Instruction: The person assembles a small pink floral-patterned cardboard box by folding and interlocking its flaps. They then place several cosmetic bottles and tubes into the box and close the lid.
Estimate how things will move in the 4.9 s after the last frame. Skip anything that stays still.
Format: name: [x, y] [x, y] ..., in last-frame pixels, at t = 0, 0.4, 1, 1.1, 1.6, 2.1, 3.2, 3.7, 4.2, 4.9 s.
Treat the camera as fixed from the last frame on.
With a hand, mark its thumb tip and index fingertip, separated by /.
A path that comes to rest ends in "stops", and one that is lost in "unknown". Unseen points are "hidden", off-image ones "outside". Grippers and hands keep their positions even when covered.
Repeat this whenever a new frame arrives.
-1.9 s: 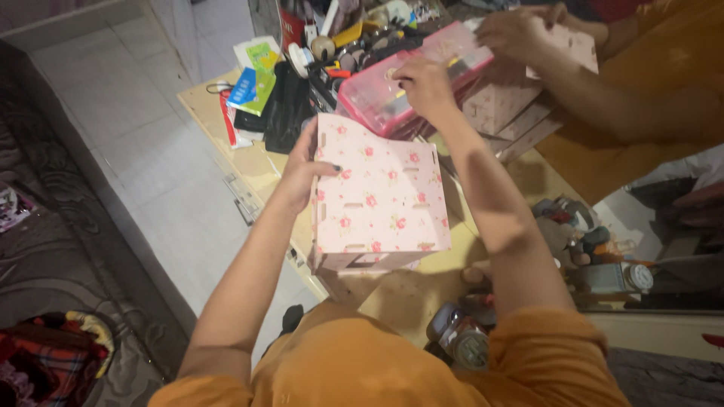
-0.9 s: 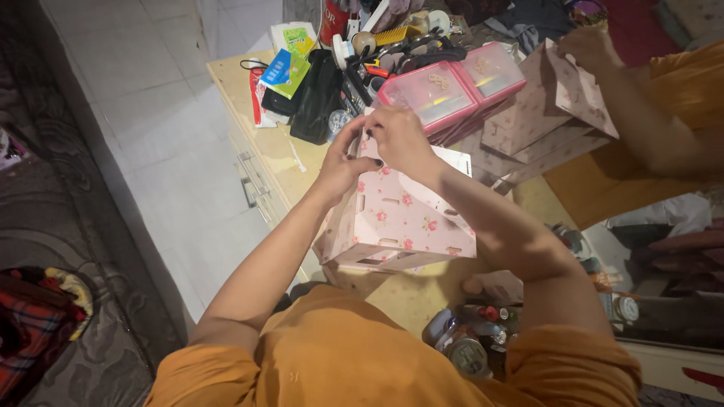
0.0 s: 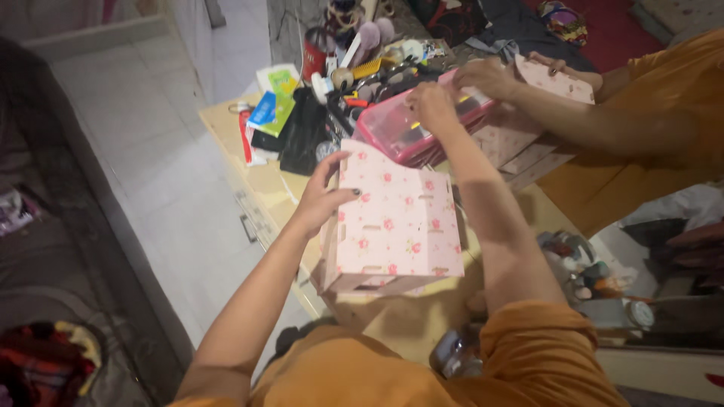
right hand: [414, 103]/[411, 102] [416, 103]/[414, 103] [392, 106]/[391, 102] [375, 160]/[372, 155] [359, 243]/[355, 240] [360, 258]/[352, 246] [401, 138]/[397, 136] [386, 230]/[381, 230] [392, 225]/[393, 217] [429, 106]/[428, 105]

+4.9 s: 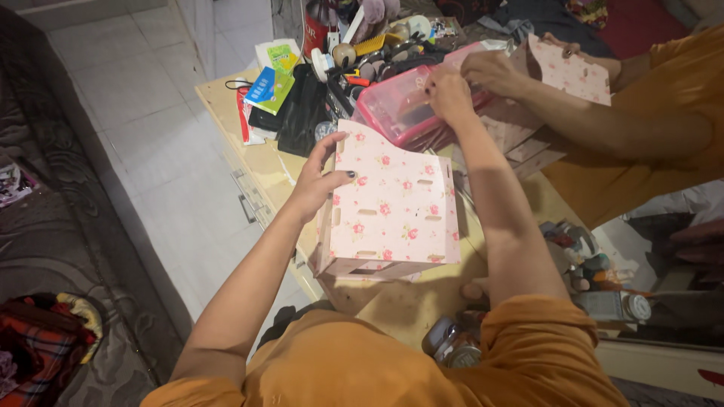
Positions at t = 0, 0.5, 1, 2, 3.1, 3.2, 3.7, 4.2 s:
left hand: [349, 179]/[344, 136] [352, 182]/[348, 141] [350, 183]/[347, 142] [352, 182]/[353, 144] [354, 175]/[354, 135] [353, 174]/[354, 135] [354, 172]/[354, 131] [388, 202]/[401, 197]
right hand: [432, 87]/[430, 86] [431, 201]/[424, 192] [430, 191]/[422, 186] [446, 212]/[440, 208] [428, 79]/[429, 78] [430, 78]/[427, 79] [439, 83]/[441, 79] [441, 227]/[434, 225]

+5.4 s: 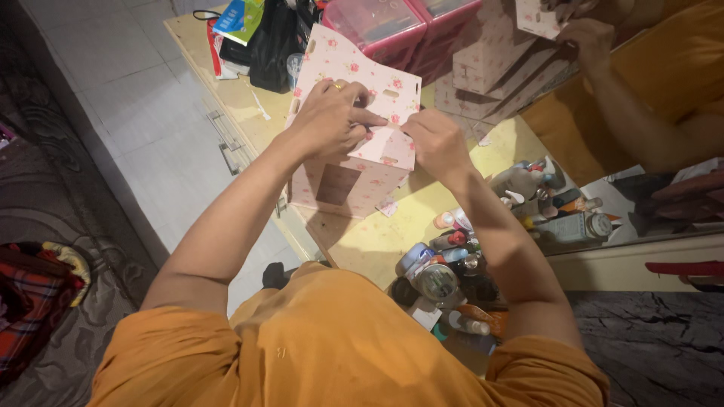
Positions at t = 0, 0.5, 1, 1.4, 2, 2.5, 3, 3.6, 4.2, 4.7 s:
pink floral organizer box: [356, 124] [360, 112] [356, 100] [359, 112] [360, 106] [360, 108] [358, 99] [357, 99] [370, 108] [361, 108]
left hand: [367, 134]/[383, 126] [343, 96]/[358, 88] [317, 75]/[334, 67] [308, 86]/[327, 69] [316, 104]/[330, 82] [317, 117]/[335, 86] [327, 113]/[340, 82] [331, 76]/[337, 66] [338, 93]/[349, 82] [373, 132]/[386, 122]
right hand: [410, 136]/[405, 130] [421, 28]/[416, 20] outside [389, 10]/[385, 3] [338, 114]/[330, 109] [354, 122]/[347, 120] [389, 72]/[382, 65] outside [411, 15]/[407, 10] [402, 146]/[398, 142]

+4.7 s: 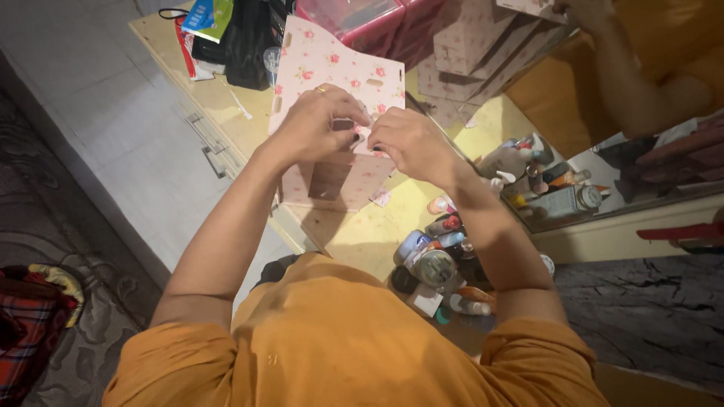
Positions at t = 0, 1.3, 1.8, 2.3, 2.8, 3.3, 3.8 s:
pink floral organizer box: [337, 113] [338, 116] [342, 112] [340, 128] [315, 120] [327, 131] [337, 159]
left hand: [351, 137]/[364, 125] [357, 151]/[372, 141] [300, 89]/[289, 63] [287, 91]/[277, 104] [267, 103]/[265, 111] [253, 98]/[250, 106] [260, 117]/[263, 119]
right hand: [382, 150]/[377, 146] [411, 131]/[403, 127] [414, 104]/[414, 95] [403, 141]/[399, 137] [382, 137]/[377, 141] [404, 151]/[399, 141] [413, 184]/[415, 179]

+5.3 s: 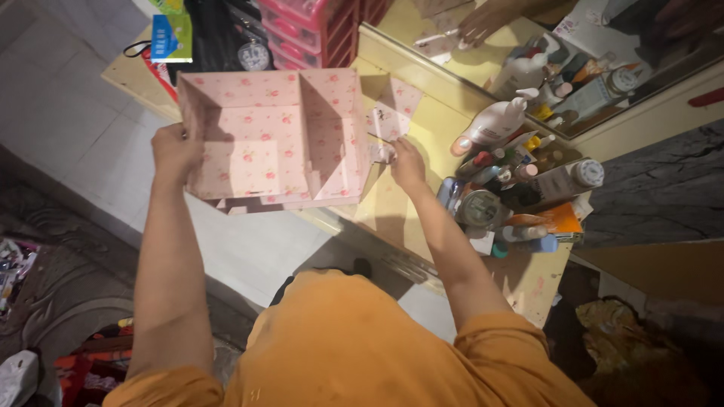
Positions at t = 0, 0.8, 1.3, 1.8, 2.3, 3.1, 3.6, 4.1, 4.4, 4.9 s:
pink floral organizer box: [275, 139] [264, 137] [263, 137] [268, 138] [296, 141] [282, 142] [279, 142] [321, 130] [298, 142] [317, 137]
pink floral flat panel: [395, 107] [395, 107] [395, 107] [395, 107] [389, 107] [382, 106] [384, 121] [350, 45] [271, 102] [253, 120]
narrow pink strip with lettering: [381, 150] [376, 142] [386, 93] [385, 94] [387, 104] [391, 120] [396, 101] [428, 1] [345, 59] [341, 87]
left hand: [200, 139]/[196, 132] [189, 143]/[186, 147] [186, 147]/[184, 149] [192, 154]/[189, 150] [218, 153]/[218, 134] [203, 156]/[204, 143] [200, 155]/[202, 136] [259, 128]/[248, 114] [236, 115]/[232, 97] [251, 130]/[255, 131]
right hand: [396, 161]/[391, 143] [397, 161]/[394, 135] [385, 119]/[411, 103] [382, 124]/[405, 112] [382, 122]/[402, 120] [403, 117]/[416, 109] [398, 132]/[408, 121] [424, 56]/[440, 41] [346, 95]/[351, 79] [337, 110]/[339, 96]

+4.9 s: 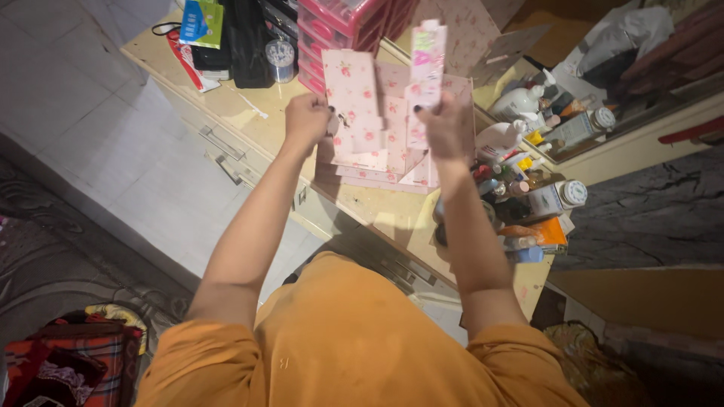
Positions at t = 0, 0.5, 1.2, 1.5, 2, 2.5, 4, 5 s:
pink floral flat panel: [352, 99] [376, 124] [368, 143] [368, 143] [368, 143] [368, 143] [368, 143] [375, 79]
narrow pink strip with lettering: [425, 85] [422, 137] [407, 191] [403, 195] [374, 183] [370, 181] [372, 181] [382, 151]
left hand: [324, 113]/[327, 114] [357, 105]/[352, 106] [341, 130]/[339, 130] [357, 185]/[359, 181] [336, 185]/[336, 179] [332, 180]/[331, 176] [344, 187]/[348, 179] [349, 100]/[341, 106]
right hand: [413, 105]/[417, 94] [419, 163]/[422, 143] [394, 204]/[401, 185] [397, 204]/[403, 189] [363, 186]/[366, 181] [367, 193]/[369, 184] [400, 188]/[394, 180] [412, 161]/[405, 152]

